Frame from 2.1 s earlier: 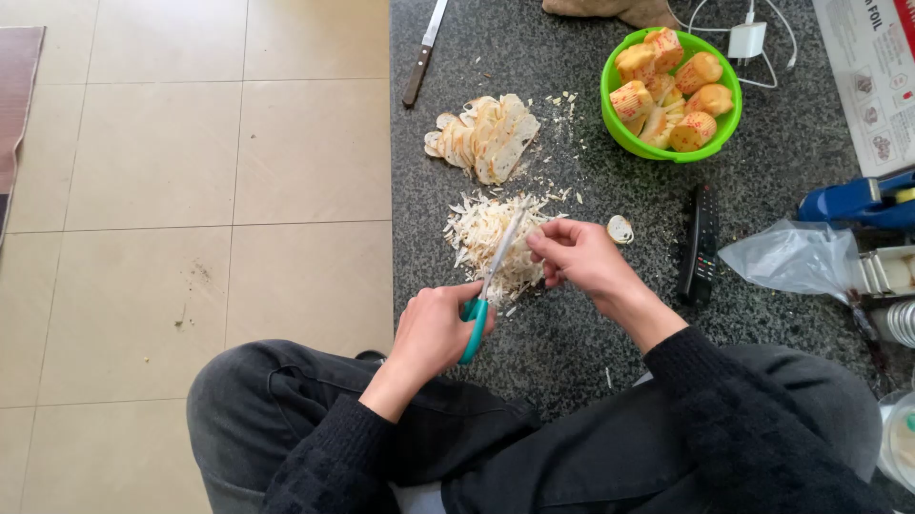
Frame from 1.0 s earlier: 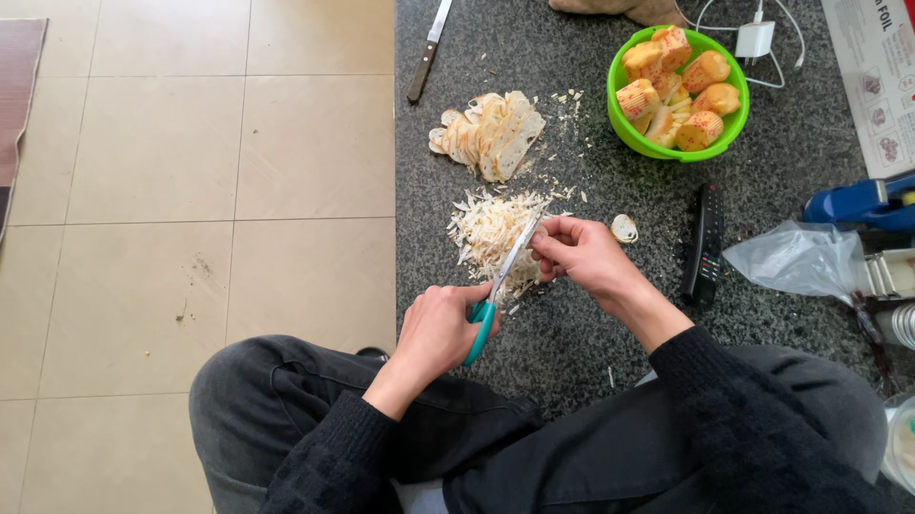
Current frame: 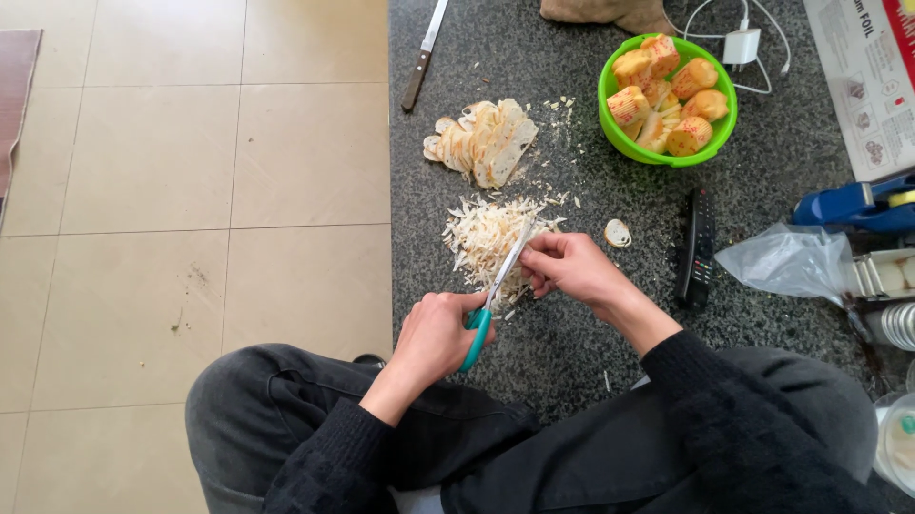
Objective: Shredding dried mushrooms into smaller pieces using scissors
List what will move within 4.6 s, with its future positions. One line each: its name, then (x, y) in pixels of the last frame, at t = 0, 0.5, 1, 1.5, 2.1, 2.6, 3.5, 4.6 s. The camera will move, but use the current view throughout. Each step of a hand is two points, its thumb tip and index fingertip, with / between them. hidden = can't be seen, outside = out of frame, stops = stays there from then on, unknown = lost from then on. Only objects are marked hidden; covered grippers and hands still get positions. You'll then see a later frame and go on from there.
right hand: (520, 254)/(520, 260) (528, 238)/(530, 240) (526, 243)/(526, 245) (525, 248)/(526, 248) (527, 249)/(525, 250) (528, 247)/(525, 248) (525, 254)/(524, 257) (527, 242)/(527, 244)

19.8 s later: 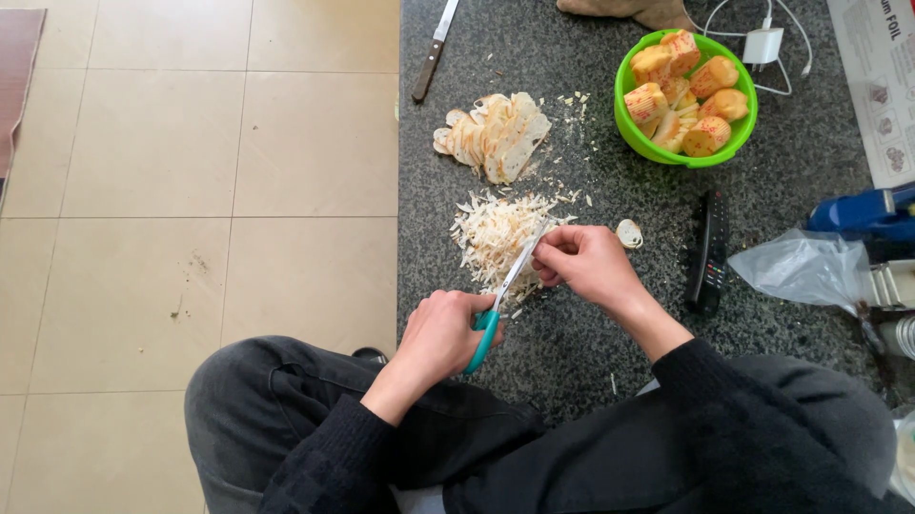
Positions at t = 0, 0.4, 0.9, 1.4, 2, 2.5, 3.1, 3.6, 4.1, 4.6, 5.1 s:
teal-handled scissors: (496, 303) (496, 296) (485, 291) (475, 287) (451, 280) (460, 286) (474, 285) (481, 288) (476, 279) (480, 275) (490, 282)
round dried mushroom slice: (629, 233) (629, 233) (629, 233) (629, 233) (629, 233) (629, 233) (618, 229) (617, 240) (585, 226) (560, 250) (561, 222)
left hand: (504, 329)/(504, 310) (507, 322)/(501, 290) (499, 317)/(492, 290) (481, 311)/(476, 267) (459, 305)/(449, 260) (470, 311)/(460, 268) (481, 312)/(475, 271) (486, 307)/(478, 267) (487, 302)/(476, 260) (498, 298)/(483, 265) (509, 299)/(492, 260)
right hand: (534, 251)/(533, 252) (535, 239)/(536, 254) (549, 238)/(546, 224) (560, 228)/(554, 236) (665, 218)/(665, 206) (603, 247)/(627, 219) (605, 249)/(613, 219) (613, 247)/(618, 225) (567, 227)/(565, 215) (547, 256)/(539, 238) (546, 226)/(548, 219)

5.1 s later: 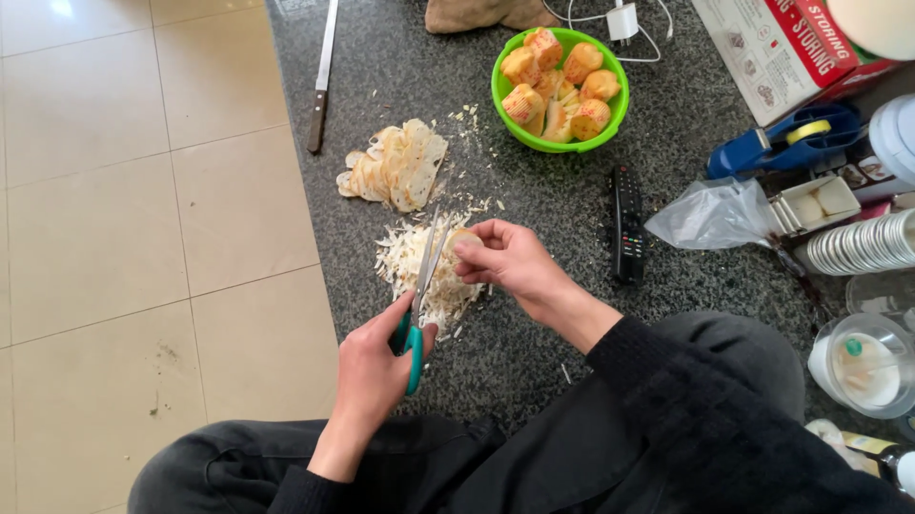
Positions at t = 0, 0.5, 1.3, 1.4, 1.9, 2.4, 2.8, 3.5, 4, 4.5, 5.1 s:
teal-handled scissors: (416, 316) (418, 313) (428, 321) stops
round dried mushroom slice: (463, 243) (459, 247) (448, 262) (448, 263) (452, 267) (455, 272) (455, 267) (447, 273) (454, 271) (450, 265) (445, 271)
left hand: (438, 328)/(414, 294) (437, 330)/(419, 294) (445, 344)/(432, 313) (443, 345)/(434, 314) (447, 348)/(437, 316) (447, 353)/(444, 324) (443, 346)/(432, 314) (446, 351)/(437, 318) (446, 350)/(443, 322) (444, 347)/(435, 314) (444, 350)/(436, 317)
right hand: (457, 247)/(461, 238) (463, 241)/(466, 237) (457, 254)/(464, 253) (458, 256)/(465, 255) (460, 260)/(465, 259) (465, 262)/(466, 264) (465, 254)/(467, 257) (460, 263)/(460, 264) (464, 263)/(468, 264) (461, 252)/(467, 254) (459, 260)/(463, 262)

